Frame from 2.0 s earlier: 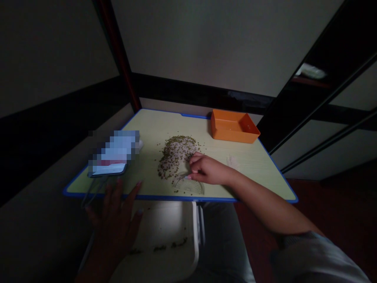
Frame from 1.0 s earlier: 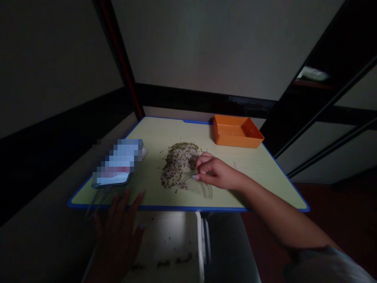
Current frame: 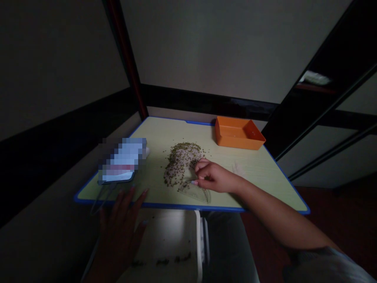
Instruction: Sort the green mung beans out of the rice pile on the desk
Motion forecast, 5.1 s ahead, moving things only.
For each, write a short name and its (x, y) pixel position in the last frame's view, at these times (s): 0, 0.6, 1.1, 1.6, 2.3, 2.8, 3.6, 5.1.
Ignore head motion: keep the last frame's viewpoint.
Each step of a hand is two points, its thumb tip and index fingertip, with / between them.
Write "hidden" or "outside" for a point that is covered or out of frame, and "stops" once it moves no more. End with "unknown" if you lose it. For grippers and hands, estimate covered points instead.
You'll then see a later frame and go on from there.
clear plastic protractor: (196, 190) (194, 190) (198, 188) (196, 189) (193, 187) (187, 194) (185, 196) (189, 182)
right hand: (191, 186)/(208, 186) (189, 186)/(207, 186) (194, 181)/(210, 184) (192, 183)/(209, 186) (188, 184)/(203, 183) (184, 187)/(195, 188) (183, 188)/(194, 189) (190, 175)/(197, 179)

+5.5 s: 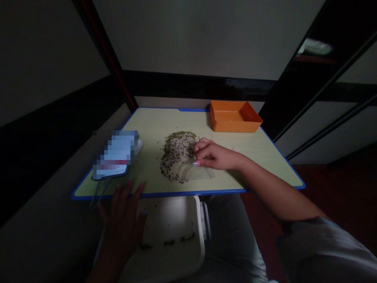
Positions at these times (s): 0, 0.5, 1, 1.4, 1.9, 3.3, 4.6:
clear plastic protractor: (198, 171) (203, 171) (203, 172) (203, 171) (199, 170) (202, 176) (200, 183)
right hand: (192, 166)/(205, 167) (198, 165)/(211, 165) (197, 167)/(210, 166) (198, 165)/(210, 165) (195, 165)/(206, 166) (197, 171)/(210, 170) (195, 178)/(208, 177)

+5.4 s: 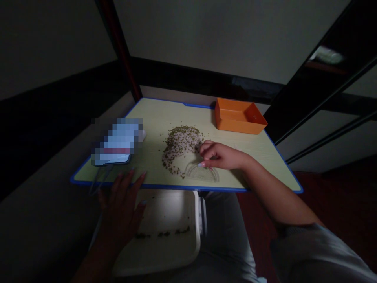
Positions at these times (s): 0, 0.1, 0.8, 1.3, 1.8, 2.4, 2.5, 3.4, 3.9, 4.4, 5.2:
clear plastic protractor: (203, 172) (201, 174) (202, 167) (205, 167) (201, 167) (196, 167) (196, 168) (202, 171) (200, 174) stops
right hand: (199, 168)/(212, 171) (198, 170)/(211, 172) (200, 162)/(214, 166) (203, 160)/(216, 164) (200, 160)/(212, 164) (194, 161)/(209, 165) (194, 162)/(208, 166) (200, 166)/(214, 167) (196, 171)/(210, 170) stops

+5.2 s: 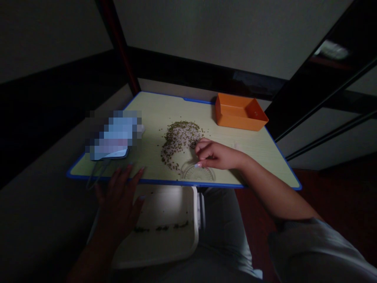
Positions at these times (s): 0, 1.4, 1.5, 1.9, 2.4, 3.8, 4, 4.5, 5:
clear plastic protractor: (198, 171) (196, 172) (196, 171) (200, 162) (200, 163) (196, 169) (196, 171) (198, 173) (195, 174)
right hand: (195, 169)/(209, 168) (193, 167)/(208, 168) (193, 166)/(209, 168) (198, 158)/(213, 161) (198, 158)/(212, 162) (193, 165)/(209, 166) (192, 166)/(208, 167) (194, 168)/(209, 168) (191, 168)/(205, 169)

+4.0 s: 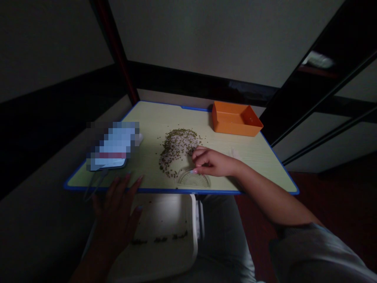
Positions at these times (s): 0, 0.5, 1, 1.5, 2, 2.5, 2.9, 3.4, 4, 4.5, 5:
clear plastic protractor: (194, 178) (196, 181) (193, 181) (193, 169) (202, 165) (202, 164) (201, 166) (201, 170) (198, 174) (197, 179) (199, 177)
right hand: (190, 174)/(206, 174) (192, 176)/(207, 176) (189, 176)/(203, 176) (192, 164)/(205, 167) (199, 159)/(212, 164) (200, 158)/(213, 162) (198, 160)/(212, 163) (196, 163)/(210, 165) (194, 168)/(208, 169) (191, 171)/(205, 172) (195, 170)/(206, 171)

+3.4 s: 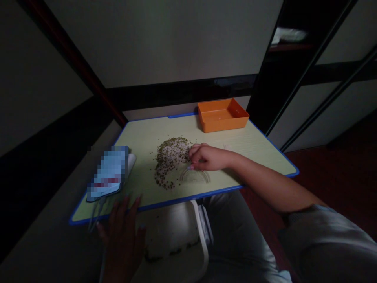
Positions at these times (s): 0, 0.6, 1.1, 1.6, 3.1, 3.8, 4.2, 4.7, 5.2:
clear plastic protractor: (195, 175) (193, 180) (192, 185) (195, 182) (189, 179) (192, 172) (191, 173) (189, 176) (194, 180)
right hand: (189, 169)/(203, 168) (188, 174)/(202, 172) (185, 178)/(200, 176) (189, 176)/(201, 174) (184, 176)/(198, 173) (189, 167)/(202, 170) (187, 168)/(201, 170) (184, 173)/(199, 174) (189, 176)/(203, 174)

